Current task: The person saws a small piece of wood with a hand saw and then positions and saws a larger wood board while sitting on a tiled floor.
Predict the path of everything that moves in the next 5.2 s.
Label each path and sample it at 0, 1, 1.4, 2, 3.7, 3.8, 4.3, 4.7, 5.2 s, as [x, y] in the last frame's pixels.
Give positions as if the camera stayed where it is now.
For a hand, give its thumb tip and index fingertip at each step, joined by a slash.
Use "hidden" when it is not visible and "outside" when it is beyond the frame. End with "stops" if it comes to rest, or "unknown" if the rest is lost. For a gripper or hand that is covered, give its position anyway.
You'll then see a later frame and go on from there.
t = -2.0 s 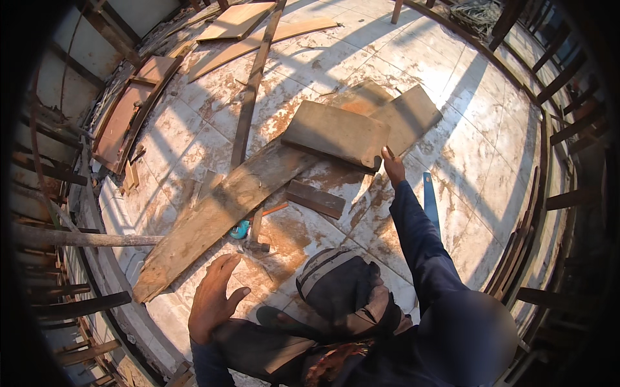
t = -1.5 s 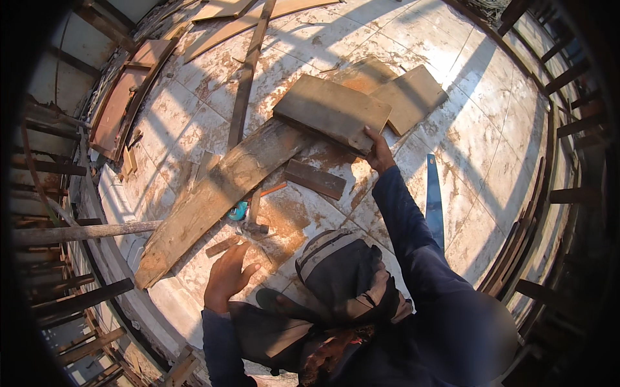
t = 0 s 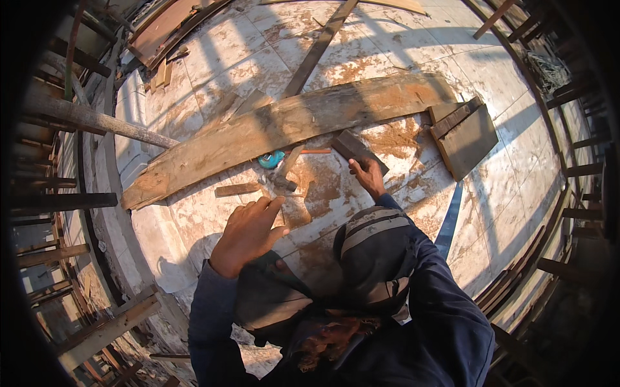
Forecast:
long weathered wooden plank: [281, 124] [281, 124] [281, 124] [301, 123] [285, 162] [295, 156] [301, 154] [295, 161] [286, 162]
short light-brown board: [469, 141] [469, 141] [469, 141] [469, 141] [469, 141] [469, 141] [470, 141] [464, 128] [386, 124]
left hand: [289, 231]/[284, 200] [311, 243]/[310, 228] [285, 210]/[282, 192] [224, 168]/[233, 145] [266, 220]/[273, 181] [286, 207]/[298, 171] [293, 206]/[307, 173] [297, 208]/[310, 175] [312, 184]/[310, 156]
right hand: [352, 162]/[354, 166] [351, 209]/[342, 178] [338, 253]/[336, 224] [356, 247]/[364, 217] [383, 230]/[380, 211] [429, 192]/[425, 181] [465, 170]/[459, 174] [464, 150]/[457, 148] [382, 168]/[377, 177]

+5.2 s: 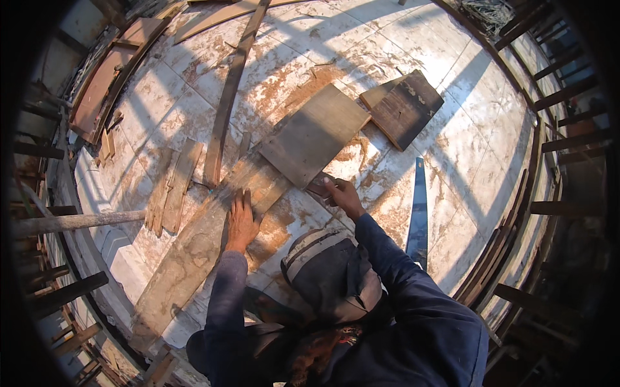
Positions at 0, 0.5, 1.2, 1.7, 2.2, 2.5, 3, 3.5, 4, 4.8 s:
long weathered wooden plank: [237, 198] [239, 199] [256, 181] [250, 181] [243, 190] [240, 193] [230, 209] stops
short light-brown board: [315, 134] [315, 134] [315, 126] [307, 122] [310, 125] [304, 127] stops
hand saw with white handle: [418, 223] [418, 223] [418, 223] [418, 223] [418, 223] [418, 223] [421, 225] [442, 230] [298, 183] [302, 202]
left hand: [263, 217]/[251, 191] [295, 209]/[292, 181] [293, 204]/[280, 173] [287, 201]/[274, 169] [291, 204]/[278, 173] [284, 213]/[279, 181] [257, 210]/[268, 181] [263, 209]/[269, 182] [267, 217]/[254, 190] [251, 214]/[257, 186]
right hand: [325, 178]/[325, 187] [317, 164]/[328, 158] [304, 155]/[318, 157] [298, 149]/[313, 148] [307, 158]/[319, 159] [361, 227]/[369, 225] [397, 286]/[406, 278] [432, 266]/[443, 262] [351, 221]/[354, 196] [352, 246]/[351, 223]

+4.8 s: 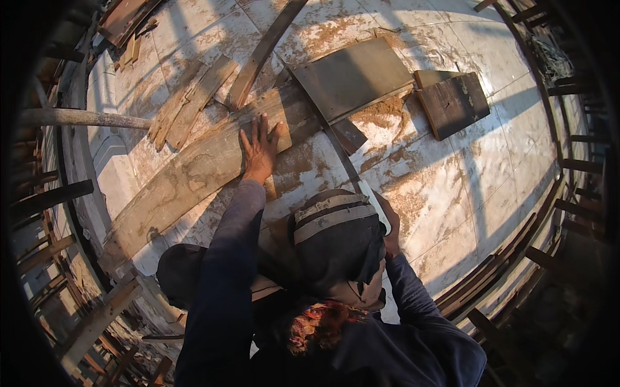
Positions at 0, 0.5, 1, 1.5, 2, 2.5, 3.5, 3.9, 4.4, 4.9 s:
long weathered wooden plank: [247, 137] [247, 137] [247, 137] [247, 139] [244, 134] [251, 135] [253, 130] [252, 127] stops
hand saw with white handle: [336, 147] [338, 148] [325, 126] [331, 123] [348, 101] [336, 144] [331, 125] [338, 139] [342, 138] [336, 126]
left hand: [265, 149]/[282, 122] [265, 151]/[282, 123] [281, 156]/[280, 122] [278, 154]/[274, 124] [275, 144]/[270, 119] [278, 116]/[257, 93] [277, 112]/[257, 99] [283, 116]/[257, 103] [287, 118]/[259, 102] [284, 115]/[254, 104]
right hand: [365, 214]/[372, 190] [367, 216]/[371, 193] [340, 184]/[350, 156] [354, 177]/[360, 152] [366, 158]/[376, 135] [362, 206]/[371, 183] [362, 193]/[368, 164] [376, 213]/[381, 188] [378, 211]/[382, 185] [373, 194]/[376, 168]

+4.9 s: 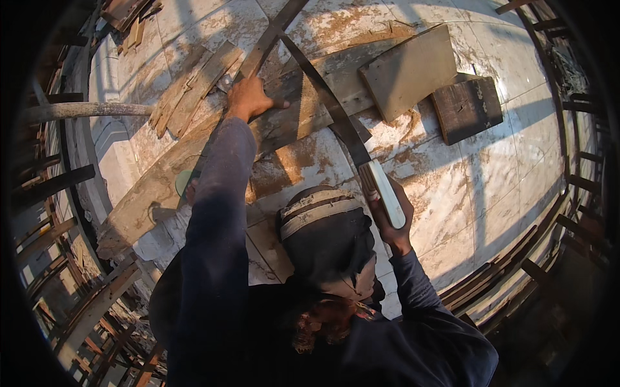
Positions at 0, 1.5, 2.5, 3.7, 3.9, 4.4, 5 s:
long weathered wooden plank: [257, 116] [262, 109] [264, 104] [248, 121] [248, 117] [251, 115] [253, 116]
hand saw with white handle: [345, 128] [327, 90] [315, 60] [344, 149] [327, 109] [346, 123] [311, 67]
left hand: [292, 107]/[262, 92] [291, 103]/[261, 87] [291, 101]/[262, 85] [284, 103]/[258, 87] [286, 101]/[260, 83] [289, 101]/[262, 77] [291, 100]/[269, 85]
right hand: [376, 200]/[382, 174] [358, 168]/[365, 144] [343, 138]/[347, 109] [373, 208]/[379, 184] [363, 173]/[367, 145] [377, 191]/[383, 168] [350, 147]/[352, 118]

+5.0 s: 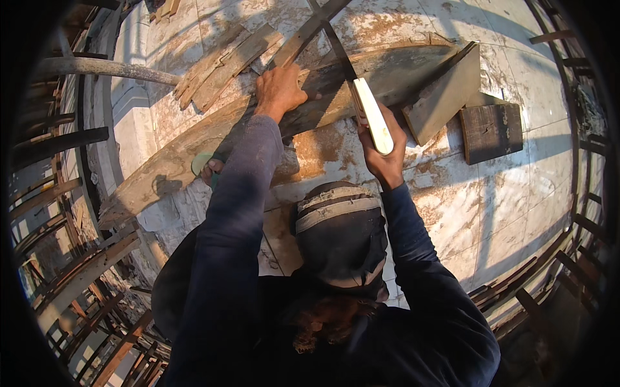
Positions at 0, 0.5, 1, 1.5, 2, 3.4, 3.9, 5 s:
long weathered wooden plank: [276, 104] [285, 105] [284, 107] [282, 105] [280, 98] [261, 97] stops
hand saw with white handle: [344, 63] [345, 50] [344, 61] [340, 53] [342, 58] [362, 146] [363, 140] [367, 151]
left hand: [316, 94]/[296, 76] [315, 97]/[291, 78] [315, 98]/[289, 78] [316, 92]/[291, 73] [311, 97]/[288, 76] [290, 83]/[269, 66] [290, 80]/[269, 61] [296, 78]/[269, 60]
right hand: [373, 149]/[379, 120] [364, 128]/[370, 105] [370, 141]/[376, 113] [363, 127]/[372, 99] [357, 132]/[363, 103] [385, 208]/[391, 178] [383, 197]/[388, 166] [397, 221]/[403, 192]

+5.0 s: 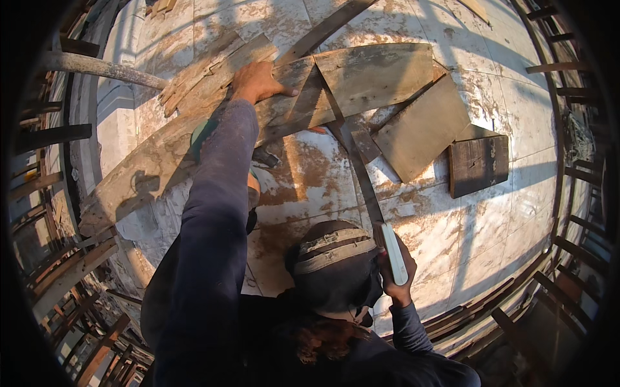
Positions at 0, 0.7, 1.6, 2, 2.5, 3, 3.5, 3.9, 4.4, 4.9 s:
long weathered wooden plank: [262, 108] [276, 95] [265, 102] [257, 107] [256, 112] [243, 116] [243, 105] [249, 102] stops
hand saw with white handle: [360, 179] [334, 54] [339, 89] [360, 171] [365, 163] [357, 156] [353, 143] [365, 183] [358, 182] [355, 190]
left hand: [297, 95]/[271, 72] [310, 90]/[285, 65] [306, 94]/[281, 71] [301, 91]/[275, 72] [305, 92]/[278, 73] [303, 91]/[279, 74] [293, 83]/[269, 67] [288, 86]/[265, 70] stops
right hand: [384, 251]/[392, 223] [351, 123]/[360, 94] [360, 163]/[367, 142] [378, 228]/[385, 202] [380, 219]/[388, 200] [385, 226]/[391, 208] [374, 209]/[379, 192] [387, 253]/[394, 227] [380, 250]/[386, 223] [376, 258]/[382, 233]

